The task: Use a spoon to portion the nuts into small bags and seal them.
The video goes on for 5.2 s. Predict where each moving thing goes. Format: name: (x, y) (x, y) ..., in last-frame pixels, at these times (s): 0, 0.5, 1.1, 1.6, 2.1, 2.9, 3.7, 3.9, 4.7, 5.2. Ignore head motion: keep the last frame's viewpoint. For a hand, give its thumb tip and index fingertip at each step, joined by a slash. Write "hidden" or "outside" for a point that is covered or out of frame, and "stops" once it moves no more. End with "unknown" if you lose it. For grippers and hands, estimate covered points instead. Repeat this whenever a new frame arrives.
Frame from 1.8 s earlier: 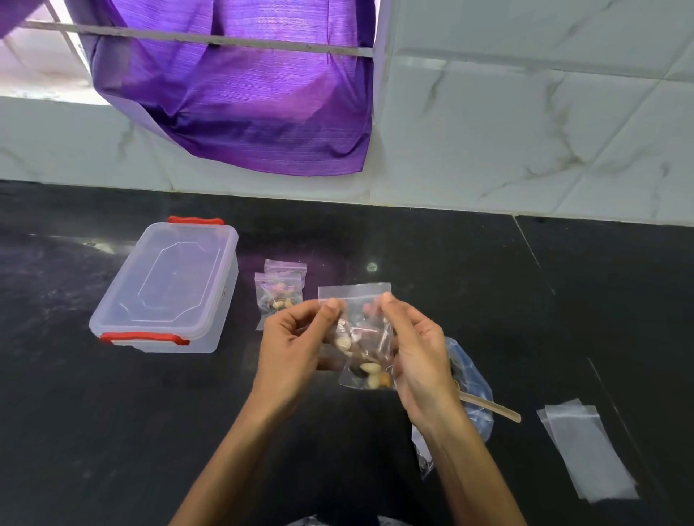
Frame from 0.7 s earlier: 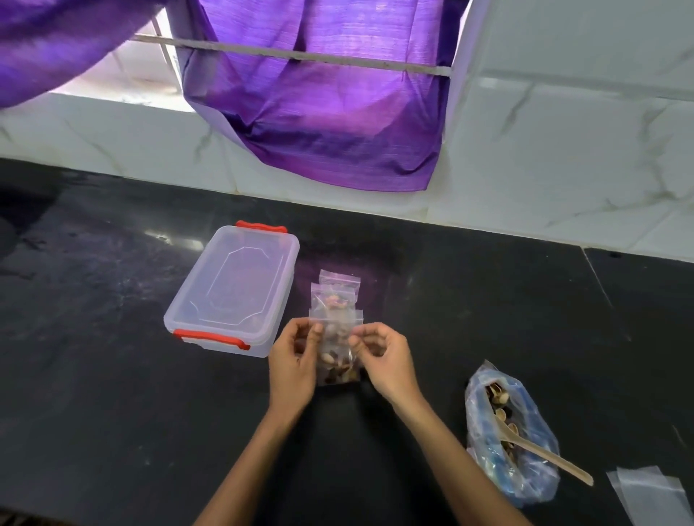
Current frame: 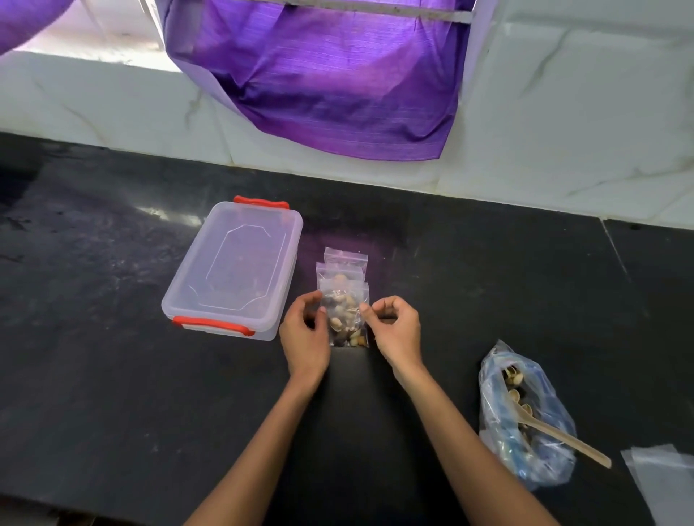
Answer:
small clear zip bag: (667, 488) (667, 488) (667, 488) (667, 488) (679, 506) (671, 440) (442, 341) (431, 335) (437, 371) (442, 352)
left hand: (321, 307)/(321, 291) (352, 319)/(355, 299) (575, 426)/(617, 419) (572, 428)/(602, 416) (544, 427)/(571, 409) (563, 401)/(578, 404) (440, 342)/(451, 356) (445, 343)/(454, 351) (424, 351)/(421, 368) (450, 356)/(455, 365)
right hand: (361, 303)/(369, 311) (403, 316)/(414, 327) outside (669, 488)/outside (663, 492)/outside (690, 438)/(680, 415) (450, 346)/(437, 346) (450, 336)/(435, 350) (447, 358)/(444, 372) (450, 346)/(442, 352)

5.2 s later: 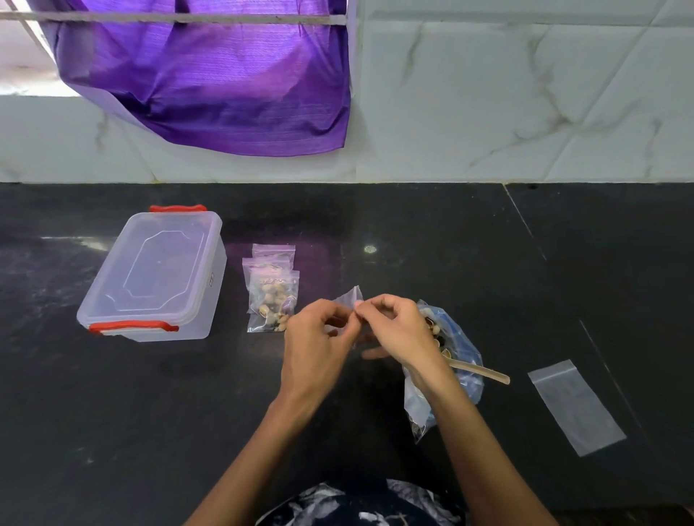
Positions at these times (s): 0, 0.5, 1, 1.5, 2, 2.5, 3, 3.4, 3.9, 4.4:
small clear zip bag: (347, 309) (354, 326) (356, 333) (361, 339) (374, 344) (384, 354) (389, 348) (393, 347) (393, 358) (403, 390)
beige spoon: (472, 368) (472, 368) (472, 368) (472, 368) (472, 368) (454, 372) (452, 335) (448, 341) (471, 355) (464, 381)
left hand: (357, 313)/(360, 319) (365, 322)/(356, 317) (383, 347)/(371, 312) (387, 346)/(379, 323) (404, 360)/(383, 325) (417, 371)/(394, 330) (422, 374)/(401, 328) (421, 369)/(403, 335) (420, 380)/(404, 345) (434, 410)/(420, 370)
right hand: (357, 305)/(353, 312) (372, 312)/(349, 307) (356, 327)/(346, 311) (369, 323)/(358, 320) (479, 368)/(488, 345) (448, 369)/(448, 366) (452, 359)/(451, 339) (454, 369)/(447, 347) (472, 359)/(474, 350) (470, 373)/(451, 361)

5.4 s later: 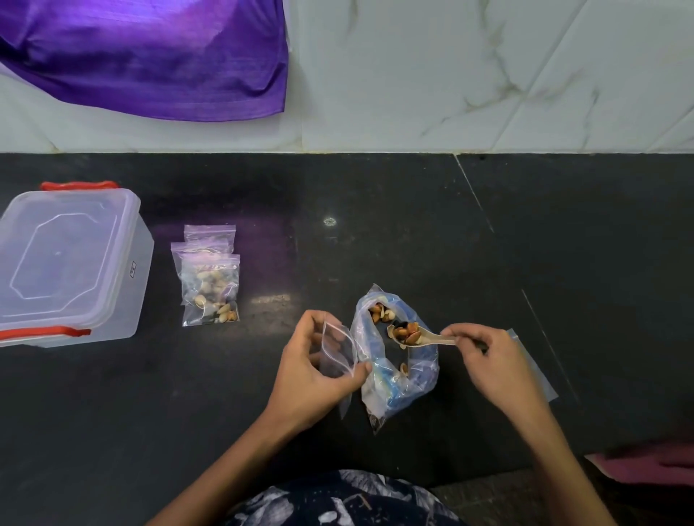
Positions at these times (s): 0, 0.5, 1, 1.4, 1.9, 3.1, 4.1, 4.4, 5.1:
small clear zip bag: (338, 352) (354, 341) (353, 339) (341, 342) (346, 375) (348, 381) (345, 360) stops
beige spoon: (433, 338) (398, 316) (379, 331) (447, 320) (412, 333) (403, 352) (433, 346) (387, 352) (402, 334)
left hand: (370, 365)/(344, 335) (383, 349)/(363, 312) (377, 350)/(358, 321) (376, 352)/(346, 314) (388, 422)/(355, 338) (386, 425)/(358, 341) (374, 378)/(350, 329) (379, 375)/(350, 315) (378, 382)/(353, 321)
right hand: (460, 333)/(439, 330) (422, 309)/(396, 297) (390, 344)/(381, 324) (462, 323)/(451, 308) (422, 320)/(405, 315) (411, 334)/(395, 346) (448, 344)/(430, 339) (393, 362)/(387, 342) (398, 357)/(395, 342)

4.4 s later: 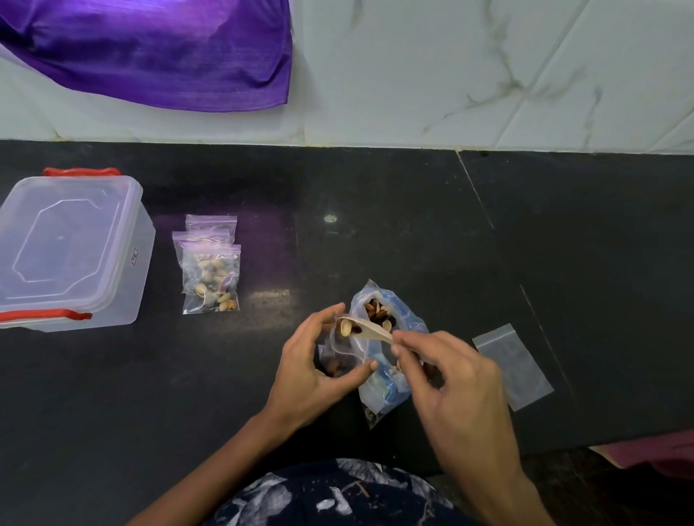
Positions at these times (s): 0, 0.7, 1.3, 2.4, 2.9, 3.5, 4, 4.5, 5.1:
small clear zip bag: (343, 347) (348, 349) (348, 341) (338, 342) (341, 344) (340, 347) (335, 348) (307, 342) (271, 345)
beige spoon: (386, 337) (400, 324) (404, 321) (432, 340) (390, 348) (396, 349) (418, 350) (427, 358) (427, 358)
left hand: (377, 364)/(349, 304) (376, 372)/(352, 311) (374, 363)/(351, 325) (370, 359)/(343, 321) (373, 355)/(351, 305) (374, 365)/(349, 306) (374, 368)/(342, 302) (303, 303)/(286, 284) (264, 309)/(273, 315)
right hand: (391, 350)/(386, 330) (397, 347)/(394, 333) (406, 314)/(394, 318) (442, 345)/(429, 333) (384, 355)/(373, 329) (393, 354)/(386, 332) (418, 339)/(438, 335) (309, 333)/(311, 322) (269, 308)/(256, 317)

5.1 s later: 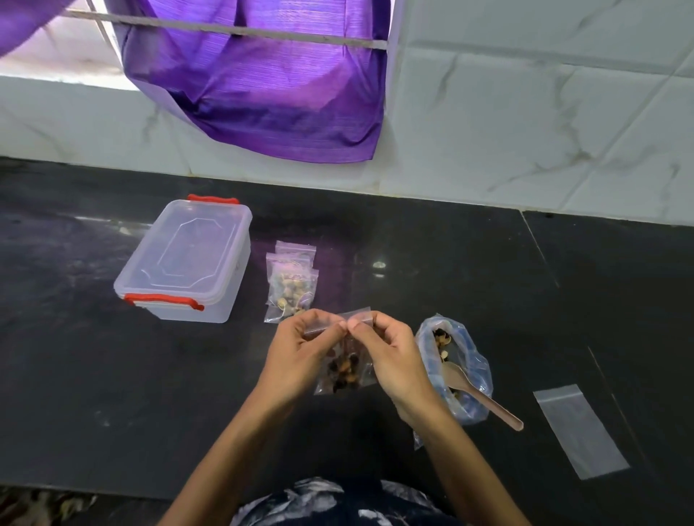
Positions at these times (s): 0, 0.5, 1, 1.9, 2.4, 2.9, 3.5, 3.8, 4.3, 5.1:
small clear zip bag: (346, 354) (340, 343) (335, 338) (287, 315) stops
small clear zip bag: (580, 432) (580, 432) (580, 432) (580, 432) (580, 432) (580, 432) (580, 432) (564, 419) (586, 399) (383, 348)
left hand: (344, 321)/(350, 328) (337, 312)/(335, 322) (313, 297)/(329, 307) (265, 309)/(269, 308) (265, 306)/(262, 299) (304, 306)/(299, 303) (501, 362)/(500, 346) (533, 378)/(522, 351) (503, 353)/(498, 334) (378, 320)/(390, 313)
right hand: (349, 320)/(337, 327) (359, 312)/(353, 319) (357, 314)/(345, 324) (300, 317)/(304, 310) (303, 315)/(307, 318) (375, 302)/(383, 309) (581, 405)/(595, 397) (545, 412)/(586, 397) (578, 378)/(582, 392) (368, 301)/(373, 321)

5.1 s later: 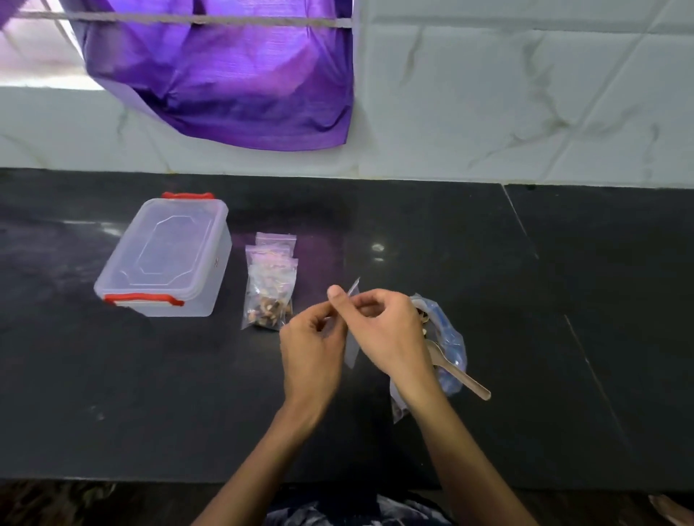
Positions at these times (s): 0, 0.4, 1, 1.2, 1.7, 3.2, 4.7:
small clear zip bag: (352, 331) (333, 310) (338, 318) (336, 317) (337, 316) (344, 324) (368, 336)
beige spoon: (455, 371) (455, 371) (455, 371) (455, 371) (455, 371) (455, 371) (454, 351)
left hand: (347, 304)/(358, 297) (331, 289)/(340, 290) (334, 315)/(335, 301) (323, 316)/(330, 302) (329, 310)/(337, 305) (366, 350)/(359, 288) (402, 358)/(381, 316)
right hand: (334, 287)/(343, 305) (331, 294)/(331, 297) (327, 325)/(323, 318) (326, 326)/(322, 316) (329, 323)/(328, 317) (351, 312)/(338, 312) (453, 349)/(451, 349)

